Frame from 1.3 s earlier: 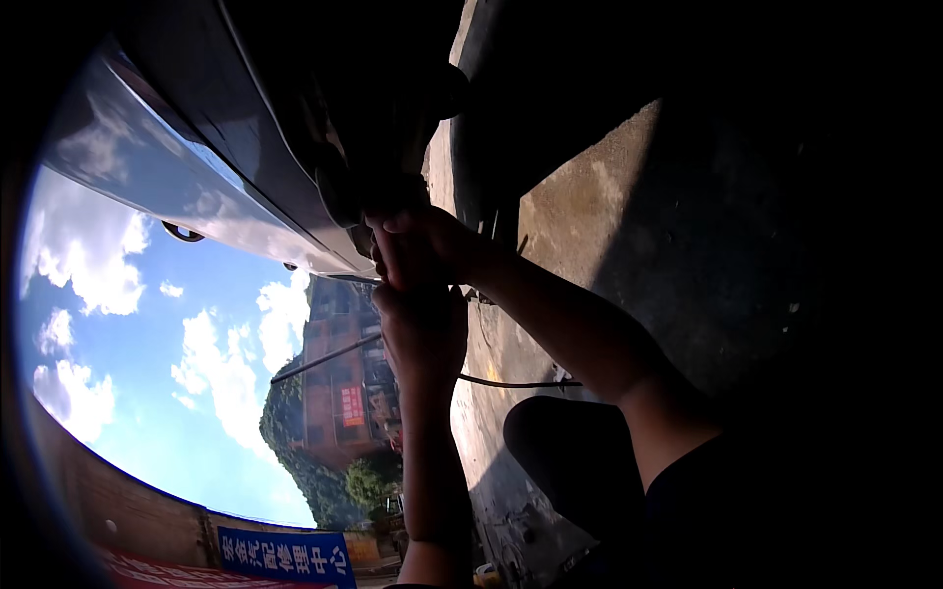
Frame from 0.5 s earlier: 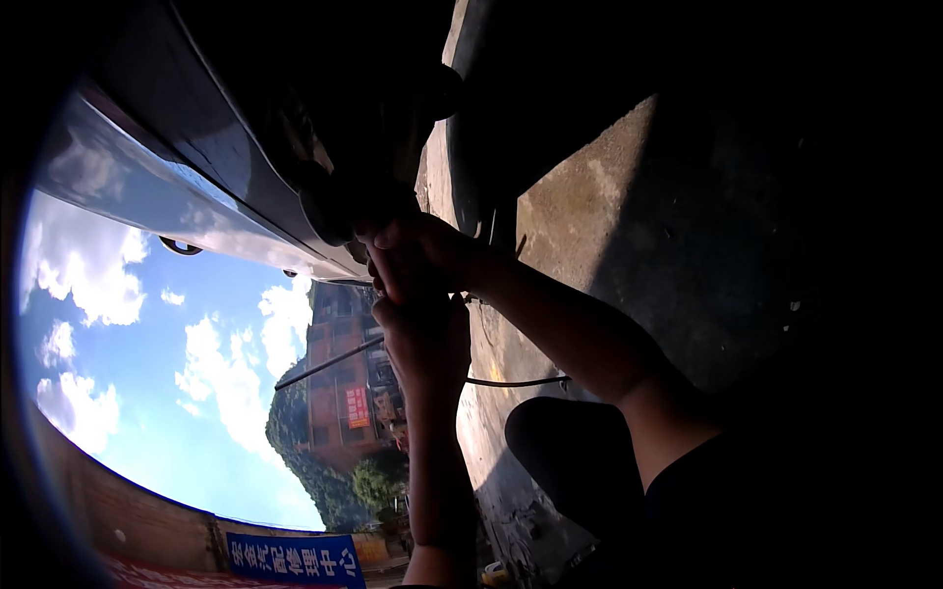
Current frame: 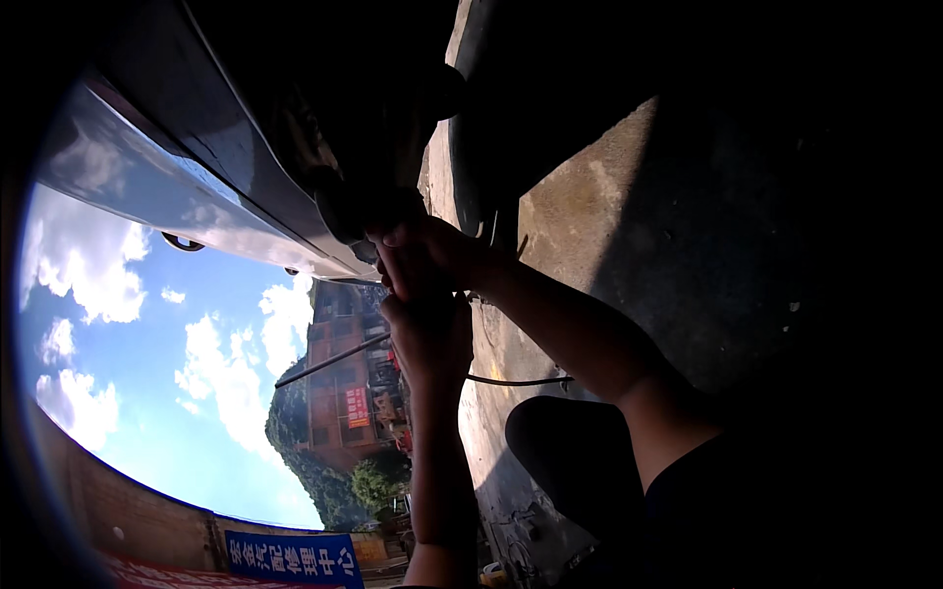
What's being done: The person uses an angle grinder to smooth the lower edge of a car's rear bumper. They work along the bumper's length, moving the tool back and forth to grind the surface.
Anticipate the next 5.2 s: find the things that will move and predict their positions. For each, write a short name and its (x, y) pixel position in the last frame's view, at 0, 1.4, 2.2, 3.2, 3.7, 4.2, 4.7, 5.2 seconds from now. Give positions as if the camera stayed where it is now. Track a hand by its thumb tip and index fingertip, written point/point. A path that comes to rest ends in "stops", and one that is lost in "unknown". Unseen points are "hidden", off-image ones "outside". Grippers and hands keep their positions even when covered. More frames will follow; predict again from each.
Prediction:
orange and grey angle grinder: (393, 243) (392, 236) (393, 251) (393, 257) (396, 248) (392, 257) stops
left hand: (453, 298)/(402, 300) (453, 293)/(407, 291) (451, 303)/(400, 303) (441, 311)/(398, 309) stops

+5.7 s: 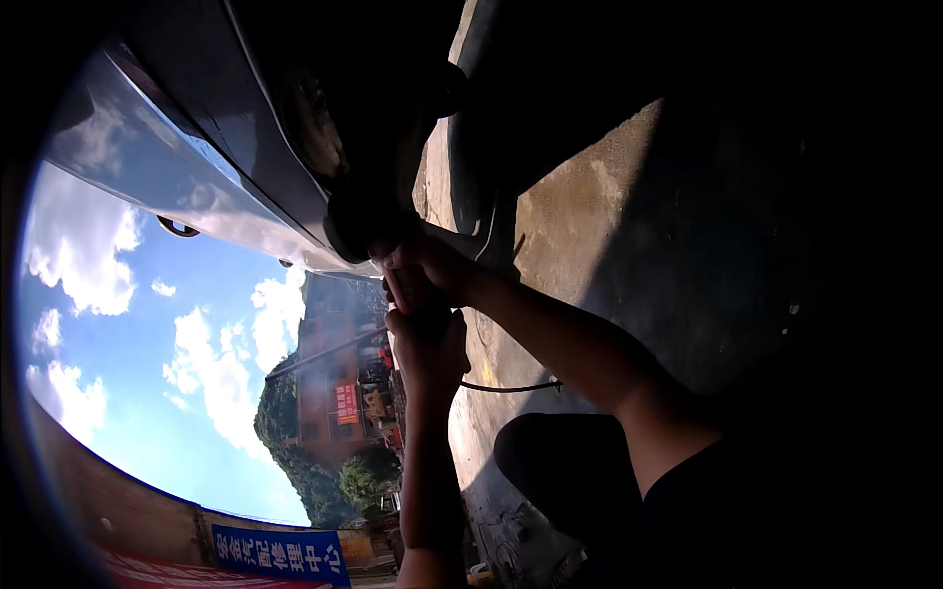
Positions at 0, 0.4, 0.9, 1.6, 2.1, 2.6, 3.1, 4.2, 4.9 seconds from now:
orange and grey angle grinder: (396, 253) (440, 238) (554, 228) (502, 182) (466, 170) (476, 132) (454, 166) (456, 161) (451, 176)
left hand: (455, 312)/(410, 312) (495, 299)/(463, 295) (615, 287)/(582, 270) (599, 190)/(547, 179) (536, 197)/(493, 193) (545, 175)/(513, 156) (510, 193)/(484, 182) (529, 181)/(501, 160) (504, 194)/(486, 174)
right hand: (390, 262)/(373, 260) (433, 249)/(420, 239) (551, 259)/(542, 243) (499, 237)/(477, 188) (455, 226)/(437, 173) (466, 186)/(449, 159) (447, 214)/(432, 187) (450, 208)/(440, 175) (450, 214)/(441, 184)

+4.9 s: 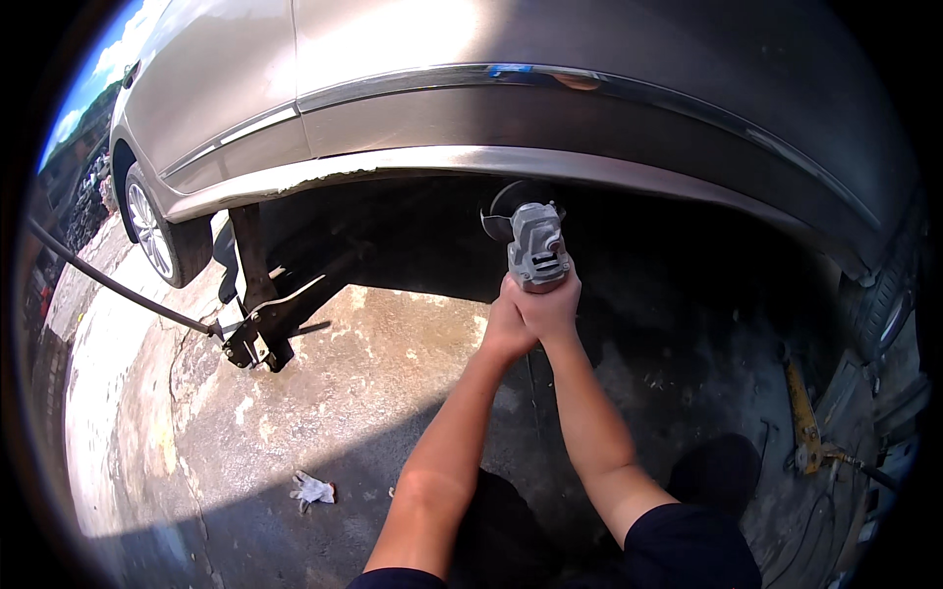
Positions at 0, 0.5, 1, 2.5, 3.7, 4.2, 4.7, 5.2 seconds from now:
orange and grey angle grinder: (535, 253) (490, 244) (587, 261) (665, 265) (617, 263) (616, 258) (583, 257) (608, 267)
left hand: (557, 306)/(533, 275) (530, 294)/(501, 258) (594, 312)/(580, 283) (660, 336)/(634, 289) (603, 307)/(587, 287) (592, 297)/(574, 276) (596, 309)/(581, 280) (610, 319)/(589, 295)
right hand: (508, 277)/(534, 252) (468, 271)/(492, 240) (559, 283)/(586, 255) (643, 284)/(662, 268) (600, 287)/(612, 260) (585, 279)/(600, 254) (559, 282)/(585, 254) (579, 289)/(604, 263)

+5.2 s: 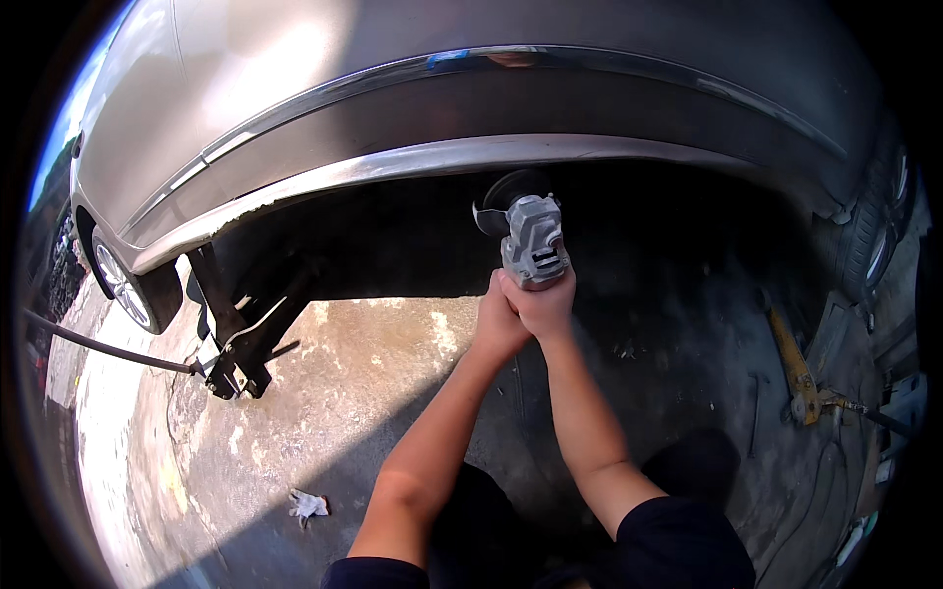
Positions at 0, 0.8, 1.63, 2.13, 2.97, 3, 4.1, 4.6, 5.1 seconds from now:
orange and grey angle grinder: (532, 246) (484, 247) (540, 232) (486, 245) (422, 246) (417, 248) (384, 248) (470, 243) (456, 240)
left hand: (546, 299)/(519, 278) (533, 310)/(514, 269) (547, 306)/(526, 267) (511, 309)/(492, 277) (478, 302)/(450, 266) (478, 302)/(449, 264) (459, 291)/(429, 262) (504, 298)/(477, 270) (502, 285)/(481, 258)
right hand: (500, 275)/(524, 243) (465, 277)/(498, 243) (492, 265)/(525, 237) (450, 275)/(482, 247) (403, 280)/(432, 248) (399, 281)/(427, 250) (377, 283)/(409, 248) (443, 276)/(473, 236) (440, 270)/(465, 231)

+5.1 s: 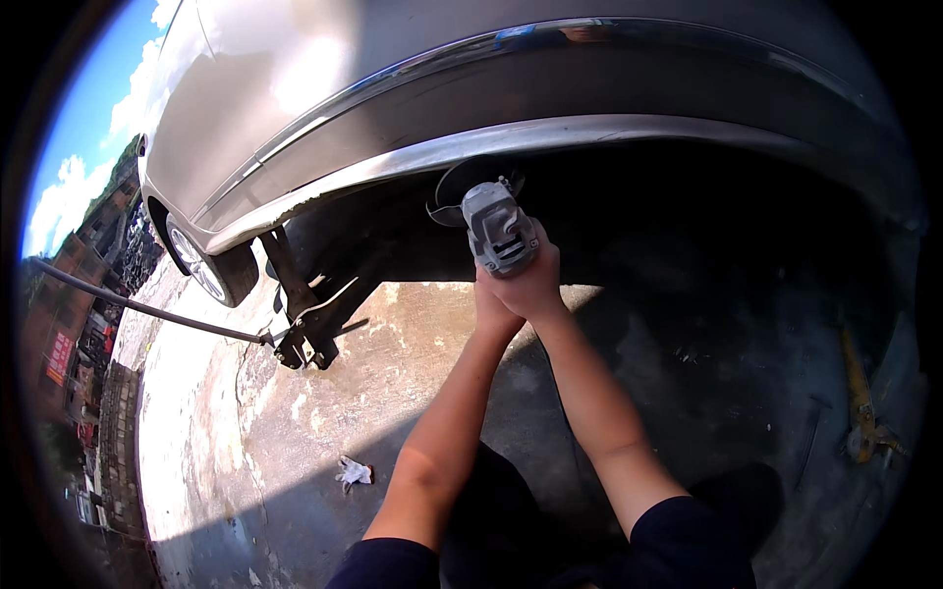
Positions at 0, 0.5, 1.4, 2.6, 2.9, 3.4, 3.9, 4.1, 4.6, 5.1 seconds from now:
orange and grey angle grinder: (498, 231) (520, 229) (489, 231) (514, 231) (537, 238) (494, 247) (440, 233) (453, 219) (449, 214) (434, 237)
left hand: (547, 278)/(526, 250) (533, 267)/(514, 245) (520, 272)/(500, 243) (548, 270)/(528, 240) (543, 283)/(521, 257) (465, 310)/(447, 285) (400, 297)/(377, 267) (409, 287)/(386, 253) (411, 283)/(380, 258) (416, 309)/(381, 283)
right hand: (478, 261)/(503, 222) (487, 254)/(512, 222) (461, 258)/(482, 225) (490, 256)/(516, 223) (509, 267)/(522, 236) (486, 274)/(475, 242) (436, 248)/(422, 219) (450, 239)/(437, 205) (447, 237)/(434, 204) (435, 248)/(421, 216)

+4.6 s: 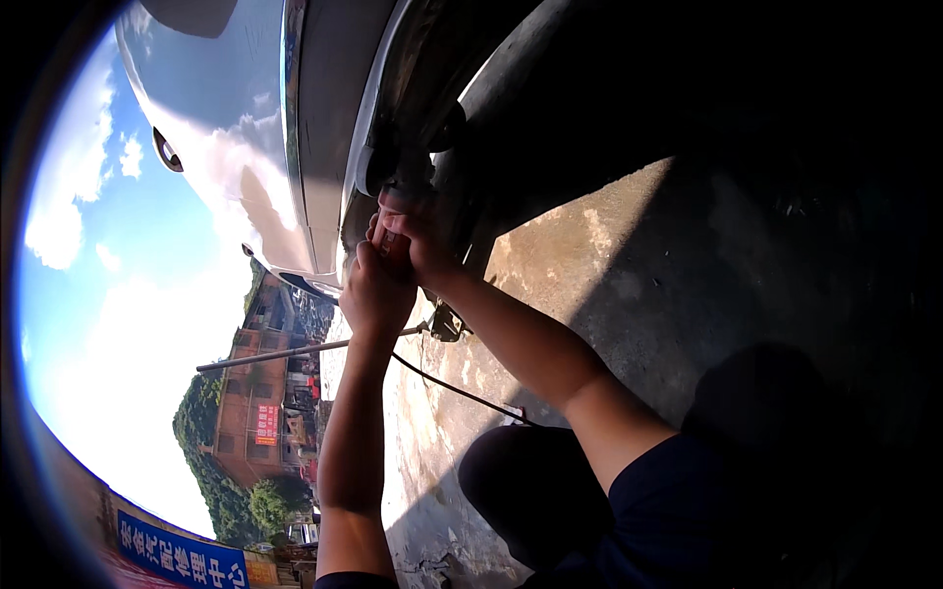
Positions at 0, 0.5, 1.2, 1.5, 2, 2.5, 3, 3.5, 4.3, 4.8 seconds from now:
orange and grey angle grinder: (398, 199) (403, 218) (400, 200) (404, 181) (405, 199) (400, 217) (403, 192) (415, 190) (426, 200) (479, 204)
left hand: (405, 259)/(374, 255) (422, 275)/(385, 270) (429, 267)/(386, 257) (435, 245)/(386, 232) (453, 257)/(405, 243) (451, 266)/(408, 249) (451, 241)/(409, 228) (448, 241)/(407, 226) (458, 240)/(426, 225) (516, 235)/(488, 214)
right hand: (389, 222)/(379, 202) (394, 231)/(382, 212) (390, 234)/(383, 207) (392, 208)/(387, 184) (402, 237)/(393, 208) (394, 254)/(397, 202) (398, 235)/(402, 196) (400, 240)/(398, 196) (413, 235)/(407, 215) (459, 243)/(458, 199)

